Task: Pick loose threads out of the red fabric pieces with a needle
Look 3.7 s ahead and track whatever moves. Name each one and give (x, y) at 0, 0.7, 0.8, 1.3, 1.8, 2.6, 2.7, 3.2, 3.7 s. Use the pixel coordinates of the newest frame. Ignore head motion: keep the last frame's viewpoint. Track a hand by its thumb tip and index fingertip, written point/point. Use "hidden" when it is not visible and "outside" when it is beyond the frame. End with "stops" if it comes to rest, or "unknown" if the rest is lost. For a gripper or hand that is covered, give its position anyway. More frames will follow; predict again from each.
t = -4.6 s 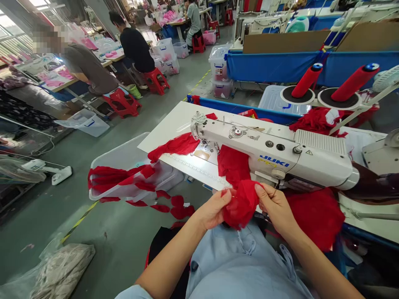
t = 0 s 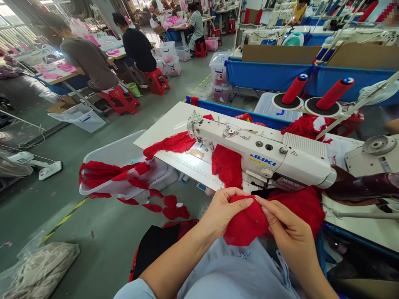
red fabric piece: (246, 221) (250, 221) (248, 223) (242, 230) (242, 228) (219, 200) (229, 209) (241, 207) (261, 221)
left hand: (256, 200)/(249, 201) (259, 210)/(242, 213) (258, 209)/(241, 212) (249, 212)/(246, 218) (238, 216)/(223, 220) (232, 182)/(228, 187) (237, 181)/(240, 188) (237, 183)/(239, 184) (246, 200)/(252, 200)
right hand: (262, 211)/(253, 198) (260, 200)/(257, 211) (261, 199)/(257, 209) (246, 216)/(244, 221) (285, 240)/(279, 239) (248, 230)/(250, 215) (236, 220)/(240, 206) (253, 192)/(249, 202) unknown

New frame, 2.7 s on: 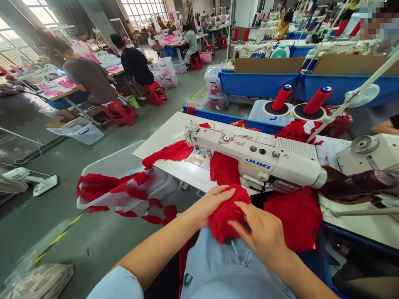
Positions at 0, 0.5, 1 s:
red fabric piece: (228, 213) (239, 210) (259, 223)
left hand: (234, 184)/(238, 191) (234, 187)/(237, 188) (244, 203)/(250, 203)
right hand: (234, 223)/(239, 209) (249, 194)/(247, 205) unknown

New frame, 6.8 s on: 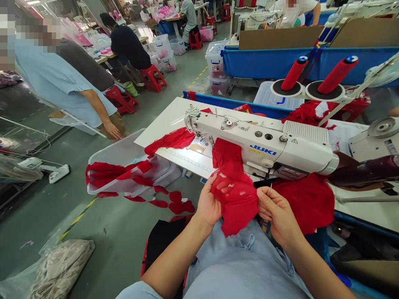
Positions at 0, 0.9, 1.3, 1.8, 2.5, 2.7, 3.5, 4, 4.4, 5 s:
red fabric piece: (235, 198) (254, 198) (245, 207) (247, 209) (253, 218) (255, 220) (304, 247) (344, 275) (367, 289) (302, 243)
thin metal needle: (271, 188) hidden hidden (286, 195) (265, 196) (268, 198) (317, 219) (352, 241) (380, 249) (314, 218)
left hand: (219, 173)/(218, 188) (246, 191)/(246, 195) (254, 196)/(245, 193) (260, 198)/(255, 199) (266, 202)/(264, 200) (268, 204)/(269, 202) (323, 226)/(315, 223) (362, 251)/(351, 245) (378, 258)/(365, 252) (317, 225)/(315, 226)
right hand: (257, 191)/(258, 199) (254, 197)/(250, 196) (253, 202)/(251, 203) (269, 196)/(266, 195) (285, 213)/(266, 196) (290, 216)/(270, 199) (337, 241)/(318, 222) (386, 270)/(352, 241) outside/(377, 251) (338, 239)/(312, 219)

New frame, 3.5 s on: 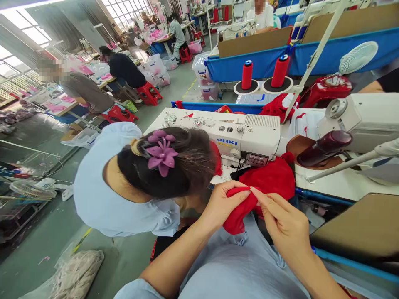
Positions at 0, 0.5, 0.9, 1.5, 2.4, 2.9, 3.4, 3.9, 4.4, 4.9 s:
red fabric piece: (239, 210) (268, 227) (279, 233) (240, 209) (208, 190) (210, 193) (228, 205) (230, 207) (229, 206) (226, 207)
thin metal needle: (250, 188) (278, 202) (291, 203) (250, 188) (221, 176) (227, 178) (243, 187) (243, 187) (243, 186) (239, 187)
left hand: (252, 192)/(251, 192) (282, 207)/(279, 206) (290, 210)/(287, 209) (251, 193)/(253, 194) (220, 179)/(224, 181) (224, 181)/(226, 186) (244, 189)/(244, 194) (247, 189)/(245, 193) (246, 190)/(245, 196) (243, 190)/(243, 195)
right hand: (264, 203)/(248, 189) (299, 219)/(279, 202) (305, 219)/(288, 204) (266, 202)/(249, 189) (230, 191)/(219, 176) (231, 187)/(228, 179) (257, 201)/(243, 189) (254, 200)/(241, 187) (252, 198)/(240, 186) (250, 200)/(236, 187)

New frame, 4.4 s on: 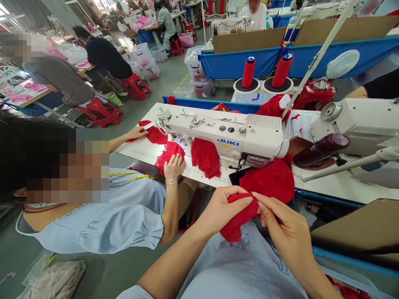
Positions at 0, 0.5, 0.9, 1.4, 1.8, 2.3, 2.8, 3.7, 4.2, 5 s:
red fabric piece: (238, 216) (235, 217) (230, 217) (222, 218) (217, 220) (211, 218) (215, 215) stops
thin metal needle: (252, 193) (248, 193) (245, 193) (236, 195) (230, 195) (223, 195) (238, 190) (227, 192) stops
left hand: (257, 197)/(254, 203) (254, 199)/(252, 203) (248, 198)/(247, 200) (237, 199)/(238, 200) (229, 199)/(231, 201) (223, 198)/(227, 200) (227, 200)/(224, 199) (227, 196)/(225, 199) (226, 196)/(226, 201) (225, 195)/(224, 202)
right hand: (262, 205)/(249, 193) (260, 208)/(245, 194) (258, 208)/(243, 194) (243, 206)/(234, 196) (235, 205)/(229, 195) (234, 206)/(220, 196) (228, 197)/(228, 201) (243, 205)/(228, 192) (244, 204)/(227, 193) (239, 205)/(224, 192)

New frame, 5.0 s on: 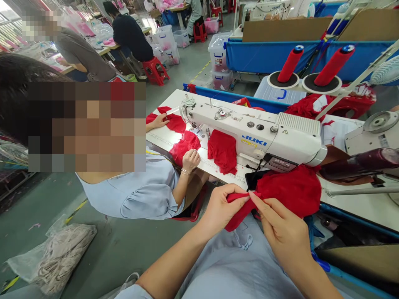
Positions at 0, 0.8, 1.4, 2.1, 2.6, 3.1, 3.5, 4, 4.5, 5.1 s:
red fabric piece: (239, 211) (239, 213) (238, 210) (237, 209) (234, 210) (229, 205) (243, 203) (239, 210) (241, 212) (243, 211)
thin metal needle: (249, 192) (251, 192) (248, 190) (251, 188) (294, 181) (243, 187) (254, 182) (257, 187) (260, 193) hidden
left hand: (253, 195)/(249, 201) (253, 195)/(246, 199) (251, 193)/(244, 198) (253, 192)/(243, 197) (240, 207)/(235, 208) (239, 190)/(235, 193) (243, 195)/(242, 197) (248, 201)/(250, 205) (254, 198)/(248, 202) (250, 208)/(250, 212)
right hand: (265, 208)/(250, 191) (261, 207)/(248, 193) (260, 205)/(247, 190) (256, 196)/(250, 189) (282, 185)/(284, 191) (252, 196)/(244, 190) (254, 192)/(253, 181) (247, 197)/(246, 204) (270, 195)/(264, 195) (258, 202)/(255, 214)

